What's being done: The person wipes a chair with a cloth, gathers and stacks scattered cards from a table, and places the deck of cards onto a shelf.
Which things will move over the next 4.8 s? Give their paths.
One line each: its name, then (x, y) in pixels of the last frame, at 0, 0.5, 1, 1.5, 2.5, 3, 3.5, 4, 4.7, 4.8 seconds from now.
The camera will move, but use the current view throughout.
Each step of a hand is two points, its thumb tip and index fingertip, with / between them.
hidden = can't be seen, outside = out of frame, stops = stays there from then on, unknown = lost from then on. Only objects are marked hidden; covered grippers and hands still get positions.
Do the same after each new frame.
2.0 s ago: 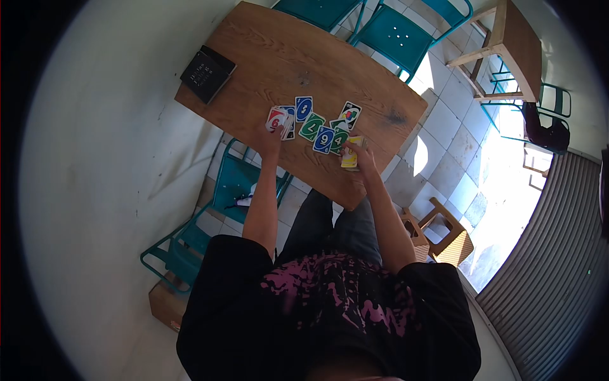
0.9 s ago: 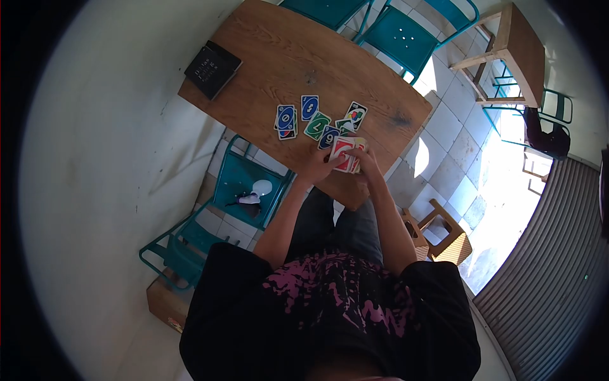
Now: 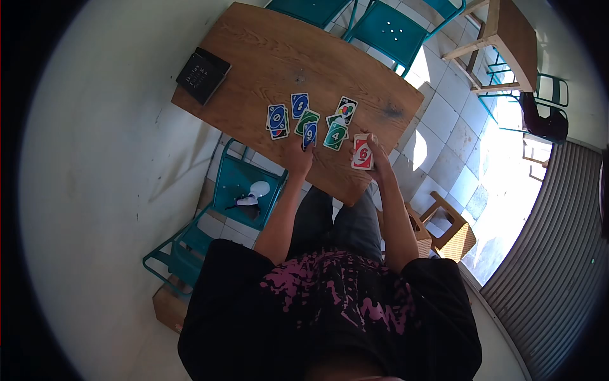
stack of UNO cards: (363, 152) (349, 150) (348, 152) (339, 143) (349, 142) (359, 149) (348, 155) (346, 153) (348, 148) (349, 147)
blue 9 UNO card: (310, 135) (349, 150) (347, 150) hidden hidden hidden hidden hidden hidden hidden
blue 0 UNO card: (276, 117) (276, 117) (267, 114) (335, 136) hidden hidden hidden hidden hidden hidden
blue 5 UNO card: (300, 106) (300, 106) (300, 106) (300, 106) (348, 144) (358, 152) (347, 158) hidden hidden hidden
green 7 UNO card: (306, 121) (306, 121) (306, 121) (306, 121) (306, 121) (301, 125) (330, 130) (344, 140) (349, 145) (349, 144)
wild UNO card: (279, 132) (279, 132) (279, 132) (279, 132) (279, 132) (279, 132) (279, 132) (279, 132) (272, 119) (272, 123)
green 6 UNO card: hidden hidden (282, 118) (282, 118) (282, 118) (282, 118) (282, 118) (282, 118) (292, 122) (291, 127)
left hand: (315, 147)/(310, 146) (312, 137)/(307, 142) (270, 119)/(265, 120) (333, 141)/(328, 141) (332, 136)/(329, 134) (306, 134)/(303, 134) (330, 137)/(323, 135) (343, 148)/(341, 143) (287, 126)/(279, 124) (286, 131)/(278, 129)
right hand: (367, 139)/(360, 132) (346, 137)/(344, 130) (348, 138)/(343, 134) (338, 131)/(337, 127) (348, 130)/(347, 122) (356, 140)/(359, 132) (344, 147)/(345, 139) (349, 139)/(347, 136) stops

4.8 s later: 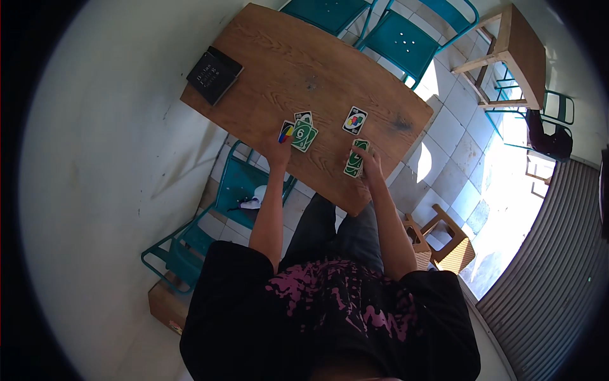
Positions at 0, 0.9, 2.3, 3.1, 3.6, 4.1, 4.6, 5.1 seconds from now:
stack of UNO cards: (357, 158) (352, 162) (407, 154) (467, 181) (508, 162) (537, 110) (524, 39) outside
wild UNO card: (286, 133) (333, 145) (451, 159) hidden hidden hidden hidden hidden
green 6 UNO card: (302, 135) (352, 154) hidden hidden hidden hidden hidden hidden
left hand: (295, 138)/(287, 135) (337, 149)/(335, 153) (404, 149)/(400, 143) (465, 199)/(470, 166) (503, 177)/(512, 154) (538, 125)/(539, 105) (526, 50)/(523, 34) outside
right hand: (355, 147)/(355, 143) (350, 153)/(351, 146) (424, 138)/(409, 133) (473, 156)/(460, 166) (514, 143)/(501, 145) (537, 95)/(526, 98) (520, 26)/(515, 31) outside

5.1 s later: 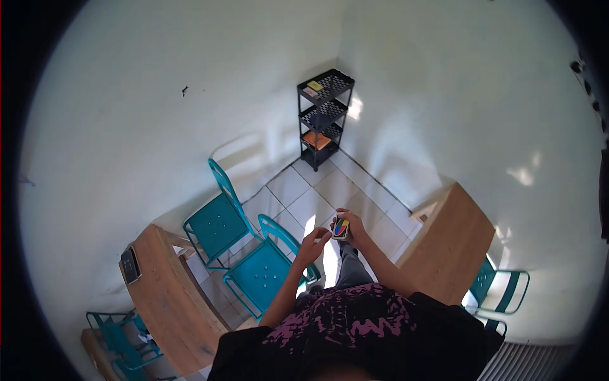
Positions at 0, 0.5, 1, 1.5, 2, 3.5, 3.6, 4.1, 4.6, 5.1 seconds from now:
stack of UNO cards: (341, 229) (358, 149) (355, 120) (339, 98) (336, 81) (334, 74) stops
yellow card deck: (315, 86) (315, 86) (315, 86) (315, 86) (315, 86) (314, 85) (315, 86) (324, 86) (327, 81) (326, 79)
left hand: (330, 236)/(329, 229) (355, 151)/(356, 154) (352, 122)/(351, 124) (337, 100)/(337, 101) (335, 84)/(335, 88) (315, 90)/(308, 88) (315, 90)/(308, 89) (324, 87)/(315, 88) (329, 82)/(321, 84) (325, 83)/(317, 82)
right hand: (341, 217)/(337, 211) (358, 137)/(351, 138) (358, 115)/(354, 118) (341, 95)/(339, 98) (340, 78)/(339, 81) (332, 84)/(331, 85) (334, 83)/(332, 85) (337, 82)/(337, 85) stops

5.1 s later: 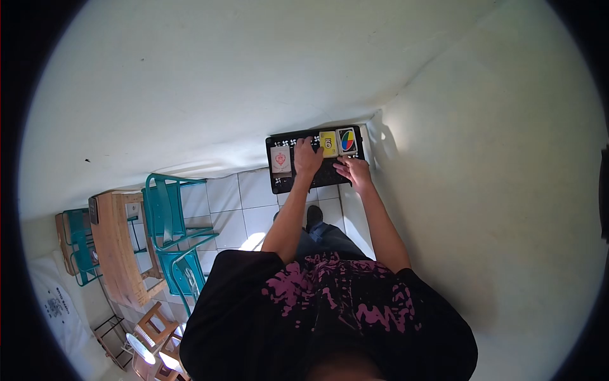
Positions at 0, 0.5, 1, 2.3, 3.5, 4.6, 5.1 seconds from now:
white and red card deck: (281, 159) (285, 161) (301, 151) (302, 157) hidden hidden hidden
left hand: (321, 150)/(312, 139) (284, 175)/(287, 148) (307, 166)/(299, 144) (265, 196)/(250, 186) (201, 347)/(200, 348) (159, 343)/(159, 342) (139, 346)/(137, 346)
right hand: (343, 156)/(340, 157) (332, 164)/(327, 166) (333, 162)/(330, 162) (275, 185)/(277, 179) (187, 333)/(184, 331) (152, 336)/(150, 333) (135, 339)/(132, 336)

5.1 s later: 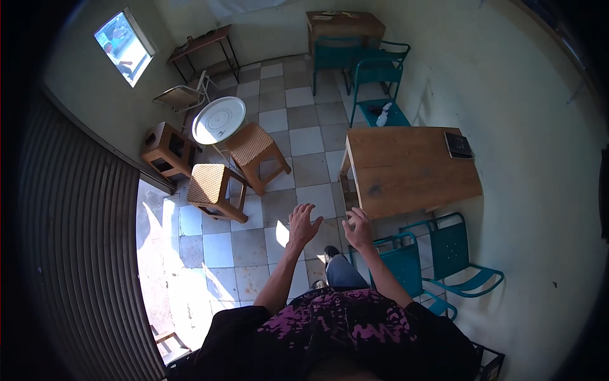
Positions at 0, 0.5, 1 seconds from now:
left hand: (320, 219)/(313, 206) (320, 151)/(314, 143) (315, 102)/(313, 98)
right hand: (344, 222)/(348, 213) (343, 149)/(345, 143) (336, 105)/(339, 101)

